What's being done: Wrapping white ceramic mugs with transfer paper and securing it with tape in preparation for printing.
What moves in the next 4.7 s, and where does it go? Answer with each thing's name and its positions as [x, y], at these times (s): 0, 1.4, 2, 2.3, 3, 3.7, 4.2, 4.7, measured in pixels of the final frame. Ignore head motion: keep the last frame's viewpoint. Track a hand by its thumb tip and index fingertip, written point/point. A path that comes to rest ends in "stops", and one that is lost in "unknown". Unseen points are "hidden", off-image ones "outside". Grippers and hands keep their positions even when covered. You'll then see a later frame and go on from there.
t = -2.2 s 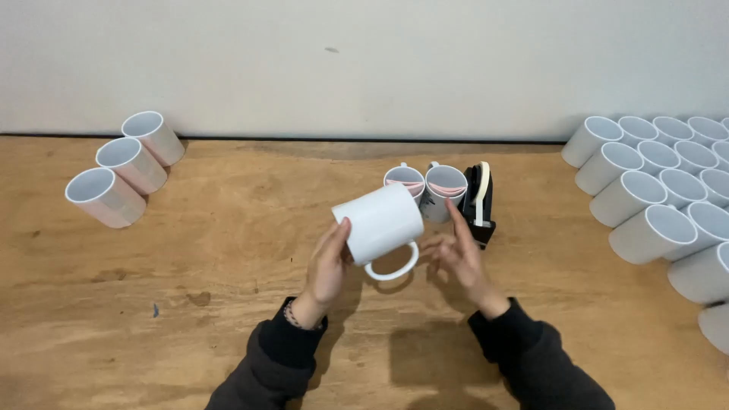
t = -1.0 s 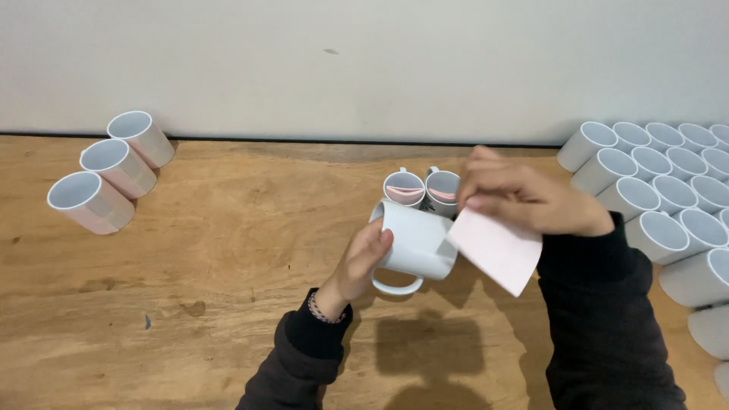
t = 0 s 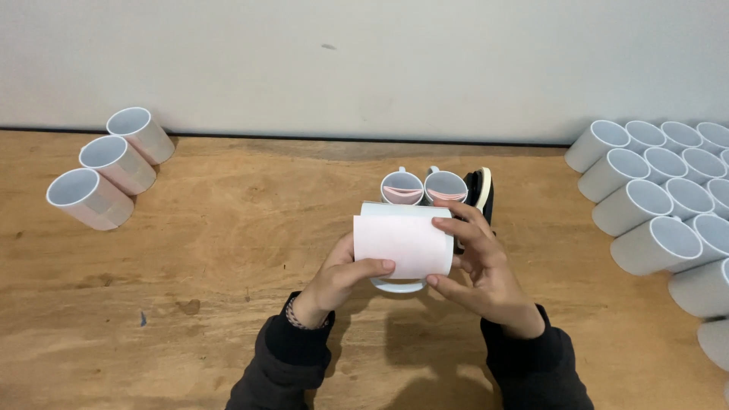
white ceramic mug: [403, 241] [396, 248] [397, 258] [395, 256] [397, 257] [403, 257] [400, 257] [396, 261]
pink transfer paper sheet: [402, 246] [396, 245] [397, 253] [395, 252] [397, 253] [401, 254] [398, 255] [394, 261]
left hand: [397, 258]/[407, 233] [393, 230]/[404, 233] [389, 249]/[400, 249] [390, 245]/[399, 245] [391, 239]/[401, 241] [398, 244]/[410, 242] [393, 230]/[409, 237] [391, 227]/[405, 243]
right hand: [428, 278]/[435, 220] [423, 279]/[425, 220] [427, 297]/[431, 231] [422, 299]/[430, 232] [421, 299]/[429, 234] [429, 297]/[436, 234] [426, 299]/[432, 235] [422, 305]/[428, 242]

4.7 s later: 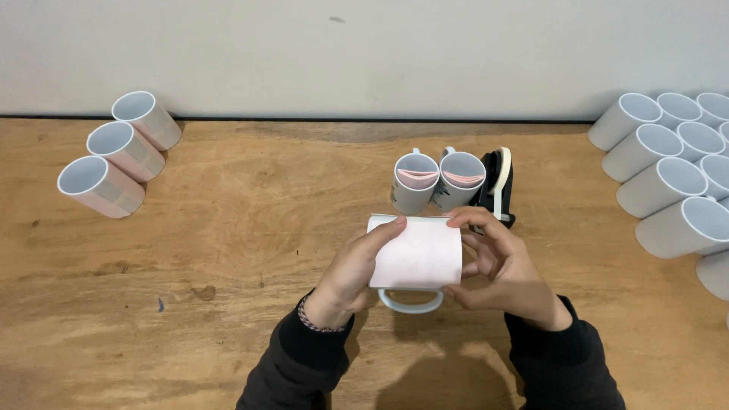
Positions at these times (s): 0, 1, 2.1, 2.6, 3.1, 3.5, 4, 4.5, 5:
white ceramic mug: [415, 252] [414, 252] [414, 253] [414, 254] [415, 258] [417, 260] [417, 264] [427, 272] [435, 278]
pink transfer paper sheet: [415, 253] [415, 256] [414, 259] [416, 260] [417, 266] [421, 268] [421, 272] [430, 280] [438, 288]
small piece of tape: hidden hidden hidden hidden hidden hidden [493, 228] [501, 229] [450, 247]
left hand: [410, 217]/[424, 232] [411, 221]/[421, 235] [406, 220]/[419, 240] [408, 221]/[421, 242] [412, 226]/[423, 246] [413, 227]/[426, 247] [412, 231]/[426, 251] [416, 243]/[434, 249] [425, 251]/[446, 258]
right hand: [443, 296]/[449, 231] [444, 300]/[452, 232] [449, 301]/[450, 231] [527, 196]/[526, 185] [501, 207]/[502, 209] [504, 214]/[506, 221] [498, 226]/[499, 230] [508, 224]/[506, 229] [456, 240]/[458, 251]

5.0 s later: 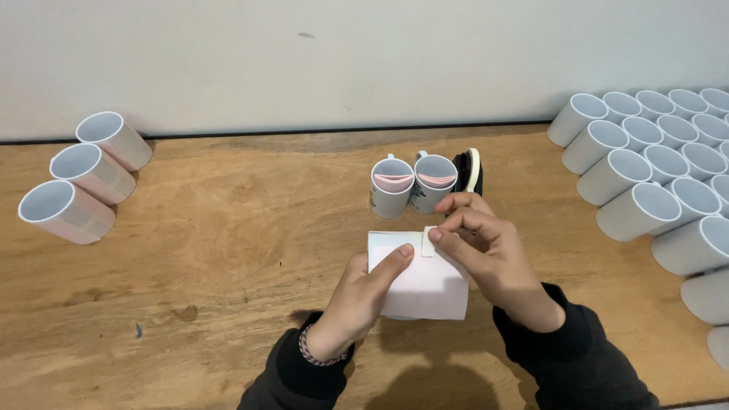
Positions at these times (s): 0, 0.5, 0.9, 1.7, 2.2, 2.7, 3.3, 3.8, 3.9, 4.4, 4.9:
white ceramic mug: [417, 273] [427, 280] [428, 289] stops
pink transfer paper sheet: [420, 282] [432, 304] stops
small piece of tape: [428, 243] [475, 291] [444, 286] [454, 286] [443, 287] [441, 283] [451, 278] stops
left hand: [406, 248]/[425, 254] [425, 290]/[444, 288] [423, 284]/[440, 299] [421, 280]/[441, 295] [420, 281]/[435, 300] [419, 279]/[424, 307] [418, 278]/[427, 301] [418, 279]/[437, 294] [418, 279]/[435, 297] [419, 281]/[444, 281] [420, 284]/[436, 299]
right hand: [433, 235]/[436, 246] [487, 280]/[481, 287] [453, 278]/[453, 285] [464, 279]/[465, 281] [447, 281]/[449, 282] [446, 275]/[449, 279] [459, 271]/[460, 274] [450, 274]/[452, 274] [450, 277]/[452, 274] [456, 278]/[457, 272] [442, 294]/[443, 271]

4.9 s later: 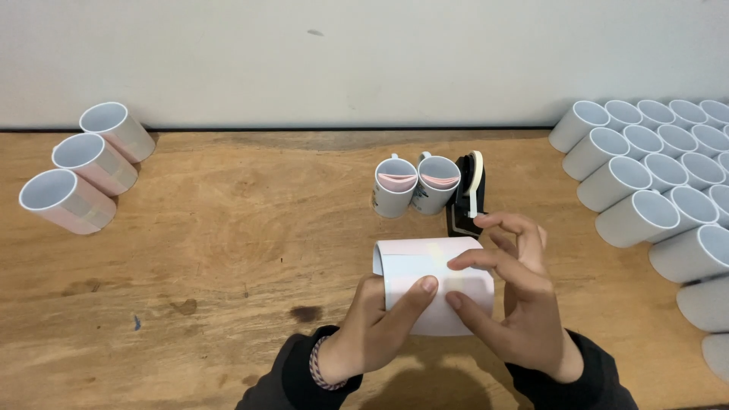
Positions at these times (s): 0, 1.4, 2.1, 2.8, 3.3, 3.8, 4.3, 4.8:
white ceramic mug: [434, 286] [402, 260] [405, 253] [404, 252] stops
pink transfer paper sheet: [437, 305] [403, 266] [405, 255] [404, 254] [404, 255] [404, 252] [401, 244] [399, 248]
small piece of tape: [454, 277] [412, 236] [417, 223] [415, 222] [416, 224] [415, 222] [406, 216] [405, 220]
left hand: [427, 279]/[442, 296] [393, 226]/[406, 242] [407, 289]/[413, 231] [410, 290]/[412, 234] [409, 290]/[414, 233] [409, 290]/[412, 231] [403, 279]/[405, 222] [400, 282]/[404, 226]
right hand: [449, 290]/[451, 268] [432, 302]/[435, 222] [437, 288]/[435, 217] [437, 289]/[432, 218] [438, 292]/[433, 219] [438, 287]/[430, 218] [486, 190]/[491, 187] [475, 209]/[475, 209]

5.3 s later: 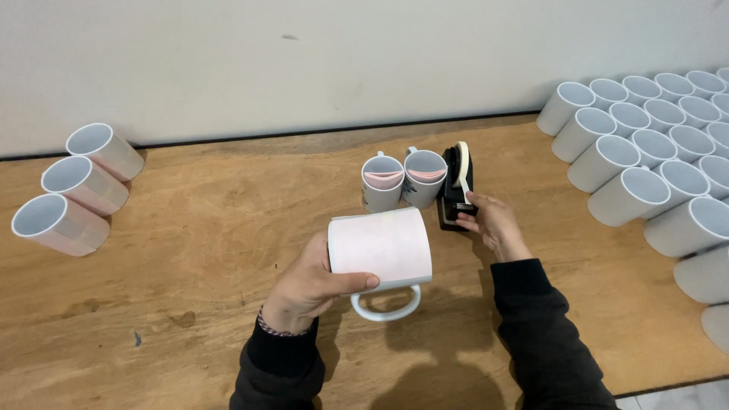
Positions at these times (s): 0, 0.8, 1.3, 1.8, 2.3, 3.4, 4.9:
white ceramic mug: [380, 249] [385, 250] [386, 252] [385, 250] [379, 246] [390, 268] [404, 269]
pink transfer paper sheet: [380, 247] [385, 248] [386, 249] [385, 249] [379, 245] [395, 254] [410, 286]
small piece of tape: hidden [464, 215] [452, 271] [404, 286] [396, 279] [400, 272] hidden
left hand: [379, 283]/[381, 226] [388, 283]/[390, 228] [384, 284]/[387, 227] [392, 284]/[390, 224] [390, 281]/[386, 223] [377, 236]/[367, 268] [354, 260]/[383, 266]
right hand: [469, 191]/[469, 198] [467, 213]/[470, 215] [457, 272]/[451, 279] [407, 285]/[408, 289] [400, 279]/[430, 293] [413, 295]/[407, 226] [377, 303]/[452, 277]

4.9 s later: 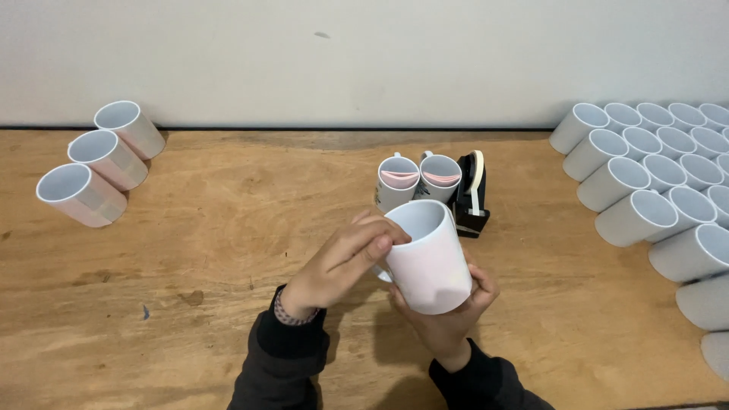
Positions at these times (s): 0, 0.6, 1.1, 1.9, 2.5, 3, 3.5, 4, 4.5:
white ceramic mug: [427, 257] [401, 260] [415, 255] [429, 241] [428, 231] [430, 241] [431, 246] [326, 336] [403, 288]
pink transfer paper sheet: [432, 273] [399, 269] [412, 271] [426, 265] [425, 254] [428, 264] [430, 270] [321, 357] [404, 313]
left hand: [386, 239]/[409, 250] [383, 230]/[384, 235] [411, 245]/[417, 237] [399, 205]/[398, 215] [392, 198]/[383, 220] [394, 204]/[382, 226] [391, 206]/[377, 229] [368, 256]/[369, 261] [420, 240]/[431, 209]
right hand: [393, 291]/[471, 271] [386, 332]/[437, 260] [445, 269]/[410, 211] [462, 262]/[437, 220] [458, 254]/[418, 195] [463, 259]/[421, 205] [471, 274]/[424, 218] [416, 377]/[398, 274] [422, 331]/[436, 271]

